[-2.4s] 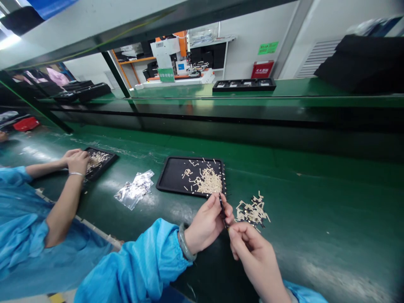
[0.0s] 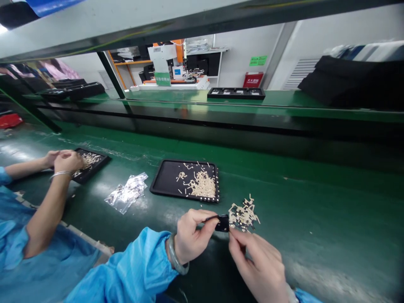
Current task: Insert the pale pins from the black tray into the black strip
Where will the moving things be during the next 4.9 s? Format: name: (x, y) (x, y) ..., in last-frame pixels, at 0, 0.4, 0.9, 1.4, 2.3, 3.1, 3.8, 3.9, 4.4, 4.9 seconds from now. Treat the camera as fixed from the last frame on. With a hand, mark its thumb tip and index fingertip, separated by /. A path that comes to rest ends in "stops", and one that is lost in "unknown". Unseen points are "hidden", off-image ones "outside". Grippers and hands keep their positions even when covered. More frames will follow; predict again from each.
flat black plastic strip: (218, 223) (217, 213) (230, 219) (223, 218) (224, 220) (279, 172) stops
left hand: (211, 222)/(211, 219) (215, 201)/(209, 205) (229, 219)/(231, 215) (224, 220)/(227, 225) (219, 220)/(228, 226) (218, 216)/(227, 212) (228, 240)/(227, 240) (228, 242)/(227, 241) (228, 235)/(226, 235) (227, 233)/(225, 233)
right hand: (234, 237)/(229, 238) (241, 245)/(232, 237) (238, 230)/(236, 232) (234, 226)/(232, 232) (230, 228)/(233, 236) (258, 187)/(255, 184) (255, 213)/(251, 212) (251, 213)/(248, 212) (243, 209)/(244, 210) (240, 205)/(241, 209)

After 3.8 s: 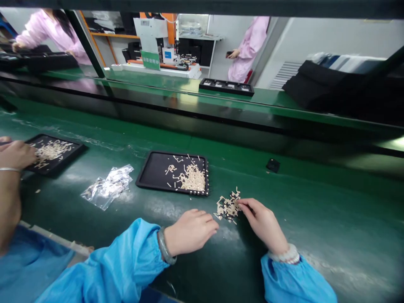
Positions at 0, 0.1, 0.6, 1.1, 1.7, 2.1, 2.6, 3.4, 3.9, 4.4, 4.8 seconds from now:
small pale pin: hidden hidden hidden hidden hidden hidden hidden (215, 209) (214, 209) (202, 191) (191, 184)
left hand: (216, 231)/(214, 231) (215, 233)/(214, 232) (216, 226)/(213, 226) (214, 225)/(212, 224) (212, 217)/(213, 217) (215, 218)/(220, 206) (217, 219)/(224, 213) (211, 208)/(212, 211) (210, 209)/(212, 212) (201, 193)/(204, 196) (188, 187)/(193, 186)
right hand: (240, 205)/(236, 204) (237, 204)/(234, 203) (230, 201)/(230, 202) (227, 198)/(228, 201) (222, 204)/(222, 208) (229, 203)/(226, 206) (236, 203)/(233, 203) (238, 202)/(232, 199) (223, 207)/(219, 203) (204, 193)/(205, 193) (195, 188)/(191, 186)

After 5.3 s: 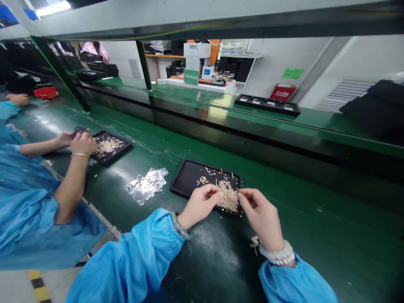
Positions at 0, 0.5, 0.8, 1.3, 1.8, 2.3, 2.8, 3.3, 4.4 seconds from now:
small pale pin: (222, 191) (227, 196) (228, 200) (228, 199) (228, 199) (230, 203) hidden hidden hidden
left hand: (223, 193)/(223, 196) (227, 197)/(226, 200) (226, 202)/(228, 202) (226, 201)/(227, 202) (225, 201)/(228, 202) (227, 204)/(229, 207) (222, 197)/(224, 200) (225, 199)/(225, 204) (212, 200)/(222, 205)
right hand: (241, 195)/(239, 192) (233, 201)/(230, 200) (234, 203)/(229, 202) (234, 206)/(228, 201) (233, 205)/(229, 203) (235, 205)/(231, 207) (242, 200)/(236, 196) (234, 198)/(230, 199) (236, 198)/(237, 204)

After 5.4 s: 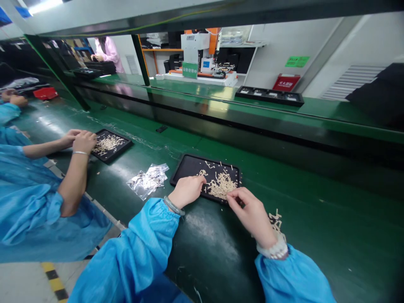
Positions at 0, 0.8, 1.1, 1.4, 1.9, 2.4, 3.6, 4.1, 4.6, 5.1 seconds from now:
small pale pin: hidden hidden hidden hidden hidden hidden (249, 197) (229, 183) stops
left hand: (202, 183)/(205, 184) (206, 181)/(207, 177) (207, 181)/(208, 178) (207, 182)/(208, 178) (241, 222)/(241, 224) (256, 238)/(250, 233) (250, 195)/(245, 200) (229, 183)/(227, 188) (224, 186)/(229, 188) (224, 187)/(226, 190)
right hand: (229, 197)/(228, 201) (221, 201)/(218, 202) (219, 203)/(218, 203) (224, 200)/(222, 200) (274, 233)/(271, 232) (271, 232)/(266, 232) (253, 202)/(248, 207) (232, 187)/(233, 185) (232, 190)/(227, 190) (234, 189)/(231, 192)

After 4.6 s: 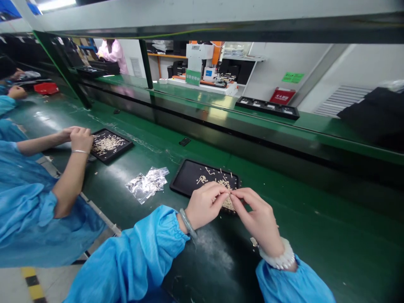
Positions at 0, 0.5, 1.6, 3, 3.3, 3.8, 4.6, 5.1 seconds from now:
left hand: (226, 194)/(230, 195) (226, 194)/(227, 197) (226, 193)/(226, 196) (222, 193)/(225, 194) (220, 190)/(222, 192) (223, 193)/(225, 196) (214, 183)/(216, 176) (214, 184)/(216, 176)
right hand: (234, 198)/(229, 198) (235, 197)/(232, 200) (231, 197)/(228, 197) (238, 193)/(236, 194) (239, 197)/(234, 193) (228, 197)/(226, 198) (218, 208)/(216, 206) (216, 208)/(215, 208)

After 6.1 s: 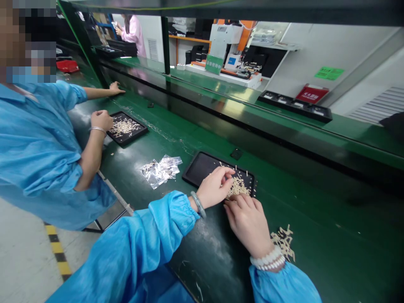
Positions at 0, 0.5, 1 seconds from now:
left hand: (231, 180)/(235, 174) (234, 182)/(238, 180) (247, 200)/(250, 200)
right hand: (227, 205)/(226, 205) (273, 220)/(269, 218) (288, 235)/(273, 230)

